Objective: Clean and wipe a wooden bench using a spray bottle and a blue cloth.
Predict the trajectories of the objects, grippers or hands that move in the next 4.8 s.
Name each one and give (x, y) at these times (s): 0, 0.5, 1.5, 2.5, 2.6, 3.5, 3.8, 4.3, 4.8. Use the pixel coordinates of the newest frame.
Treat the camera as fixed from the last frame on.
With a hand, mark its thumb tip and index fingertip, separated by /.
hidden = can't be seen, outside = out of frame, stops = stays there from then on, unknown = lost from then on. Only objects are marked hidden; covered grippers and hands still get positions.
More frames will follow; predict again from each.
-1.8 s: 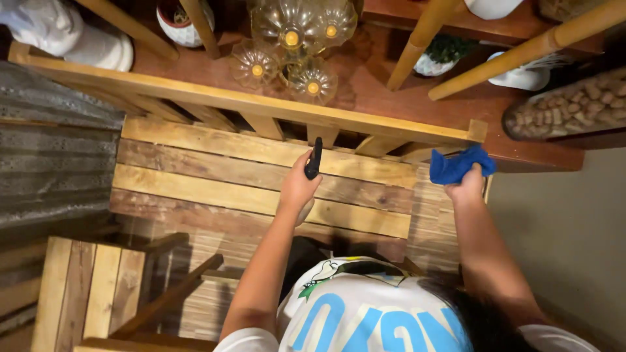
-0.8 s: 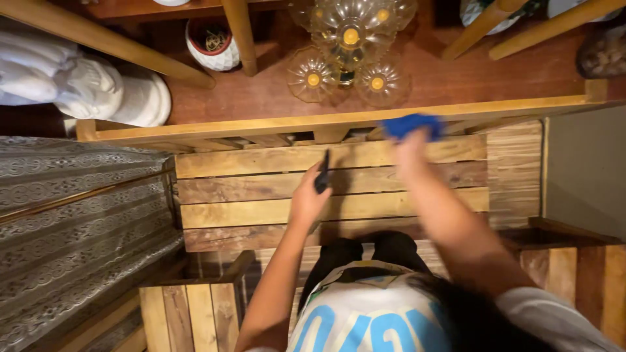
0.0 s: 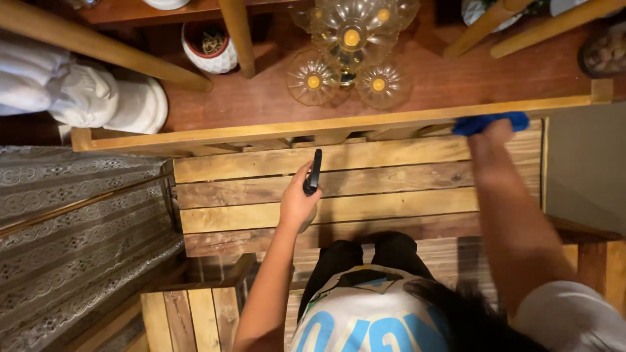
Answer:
clear spray bottle with black trigger: (310, 188) (302, 197) (307, 204) (319, 199) (312, 203) (235, 211) (195, 229) (197, 224) (202, 216)
blue cloth: (489, 123) (350, 135) (308, 116) (483, 101) (481, 102) (406, 123) (229, 143) (343, 135) (284, 131)
left hand: (319, 189)/(309, 160) (312, 196)/(298, 171) (318, 205)/(308, 178) (329, 191)/(307, 171) (322, 197)/(300, 179) (244, 207)/(231, 187) (203, 223)/(185, 206) (205, 221)/(192, 200) (212, 212)/(198, 191)
right hand: (473, 111)/(465, 104) (369, 126)/(363, 116) (307, 143)/(296, 113) (476, 111)/(485, 82) (476, 111)/(483, 83) (410, 117)/(424, 116) (238, 136)/(243, 132) (341, 129)/(343, 117) (286, 124)/(293, 116)

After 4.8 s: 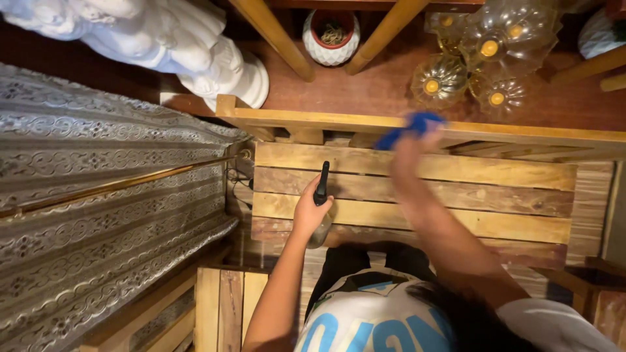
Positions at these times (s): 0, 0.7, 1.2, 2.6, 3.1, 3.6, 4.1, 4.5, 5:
clear spray bottle with black trigger: (320, 199) (314, 193) (308, 198) (288, 205) (287, 204) (298, 208) (297, 203) (291, 197) (255, 232)
blue cloth: (411, 129) (447, 125) (440, 125) (393, 122) (303, 118) (424, 129) (437, 131) (424, 128) (264, 110)
left hand: (332, 198)/(319, 175) (325, 192)/(310, 171) (317, 189)/(299, 171) (298, 199)/(278, 185) (296, 199)/(279, 182) (308, 203)/(288, 181) (292, 176)/(271, 163) (288, 173)/(269, 161) (261, 223)/(246, 215)
right hand: (415, 123)/(424, 116) (447, 123)/(448, 111) (439, 150)/(432, 121) (388, 138)/(368, 136) (297, 132)/(278, 130) (430, 149)/(408, 141) (434, 144)/(418, 138) (418, 150)/(395, 135) (250, 135)/(247, 132)

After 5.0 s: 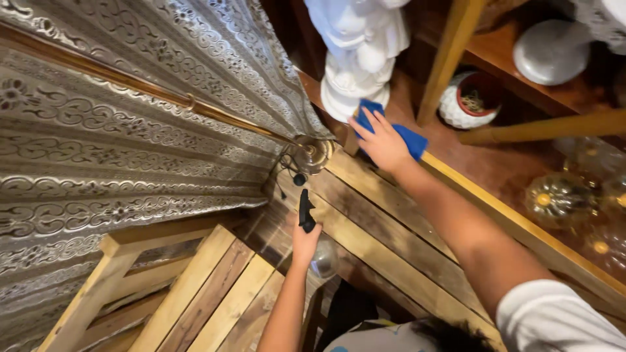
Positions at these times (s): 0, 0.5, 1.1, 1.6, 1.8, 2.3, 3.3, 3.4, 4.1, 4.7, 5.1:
clear spray bottle with black trigger: (310, 229) (316, 229) (322, 230) (315, 234) (326, 232) (331, 234) (404, 261) (422, 270) (517, 325) (506, 322) (505, 323)
blue cloth: (393, 132) (416, 151) (377, 126) (360, 130) (358, 127) (372, 135) (494, 274) (503, 275) outside outside outside
left hand: (320, 224)/(311, 209) (327, 222)/(316, 207) (335, 225)/(325, 210) (328, 229)/(319, 216) (338, 229)/(328, 217) (343, 231)/(332, 211) (419, 261)/(412, 235) (441, 271)/(440, 243) (546, 330)/(540, 309) (530, 320)/(533, 299) (526, 323)/(529, 300)
right hand: (366, 146)/(363, 141) (400, 167)/(390, 158) (351, 140)/(348, 129) (364, 136)/(357, 108) (360, 129)/(350, 102) (378, 153)/(367, 143) (515, 279)/(514, 254) (536, 290)/(545, 270) outside/(620, 335) outside outside

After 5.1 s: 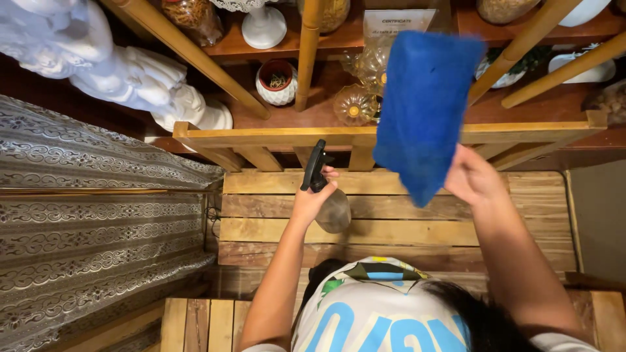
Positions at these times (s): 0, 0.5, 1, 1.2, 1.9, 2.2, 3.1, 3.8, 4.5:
clear spray bottle with black trigger: (326, 194) (331, 196) (347, 192) (341, 186) (348, 205) (339, 198) (339, 200) (331, 196) (344, 181)
blue cloth: (424, 112) (403, 183) (395, 195) (393, 169) (394, 195) (400, 184) (402, 183) (393, 195) (407, 197)
left hand: (334, 184)/(329, 169) (341, 189)/(342, 162) (363, 191)/(379, 178) (352, 191)/(360, 173) (343, 214)/(355, 199) (349, 209)/(372, 174) (351, 205)/(368, 170) (334, 198)/(351, 184) (358, 185)/(370, 167)
right hand: (470, 152)/(431, 142) (414, 172)/(400, 169) (408, 187)/(402, 179) (413, 187)/(402, 166) (417, 198)/(403, 191) (423, 182)/(409, 172) (416, 182)/(408, 163) (426, 202)/(423, 189) (421, 201)/(409, 192)

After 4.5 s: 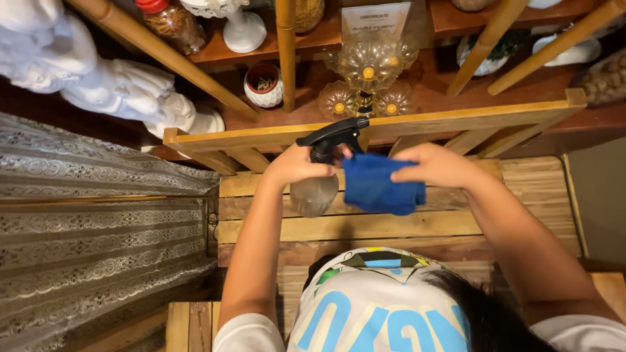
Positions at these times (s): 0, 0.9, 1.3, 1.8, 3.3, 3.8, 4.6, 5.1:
clear spray bottle with black trigger: (319, 170) (405, 198) (390, 189) (381, 174) (511, 155) (470, 162) (431, 182) (424, 183)
blue cloth: (382, 183) (459, 146) (445, 138) (441, 164) (552, 187) (526, 145) (475, 155) (525, 153)
left hand: (332, 173)/(343, 156) (413, 198)/(426, 159) (398, 188)/(416, 147) (387, 177)/(419, 148) (516, 161)/(516, 142) (478, 169)/(482, 146) (433, 170)/(437, 170) (433, 189)/(430, 176)
right hand: (398, 187)/(388, 180) (474, 157)/(455, 138) (482, 128)/(448, 122) (464, 161)/(436, 150) (572, 180)/(549, 178) (525, 141)/(534, 141) (508, 157)/(501, 146) (521, 146)/(531, 144)

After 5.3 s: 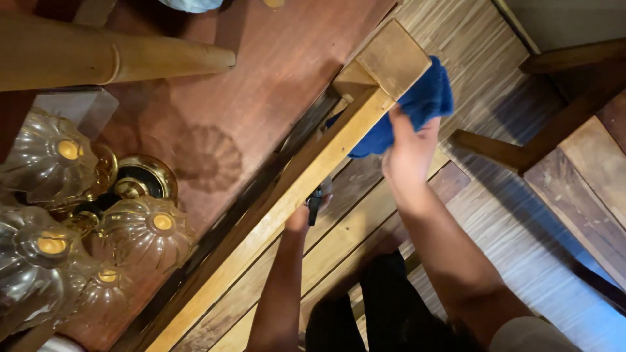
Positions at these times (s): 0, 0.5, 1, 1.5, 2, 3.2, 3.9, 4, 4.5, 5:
clear spray bottle with black trigger: (315, 202) (316, 211) (320, 201) (325, 237) (322, 265) (287, 251) (286, 251) (286, 251) (285, 255) (285, 266)
blue cloth: (411, 106) (342, 111) (340, 111) (396, 139) (386, 205) (336, 125) (280, 186) (320, 203) (339, 185) (326, 136)
left hand: (327, 198)/(311, 177) (291, 180)/(310, 171) (310, 179)/(324, 175) (337, 239)/(324, 204) (329, 266)/(312, 234) (298, 241)/(283, 223) (297, 243)/(288, 228) (294, 244)/(286, 230) (298, 244)/(282, 228) (300, 243)/(286, 228)
right hand: (391, 106)/(411, 82) (379, 104)/(387, 92) (372, 91)/(371, 79) (402, 137)/(428, 98) (394, 201)/(400, 181) (325, 151)/(326, 142) (313, 183)/(315, 172) (308, 203)/(317, 185) (312, 182)/(322, 169) (324, 155)/(326, 144)

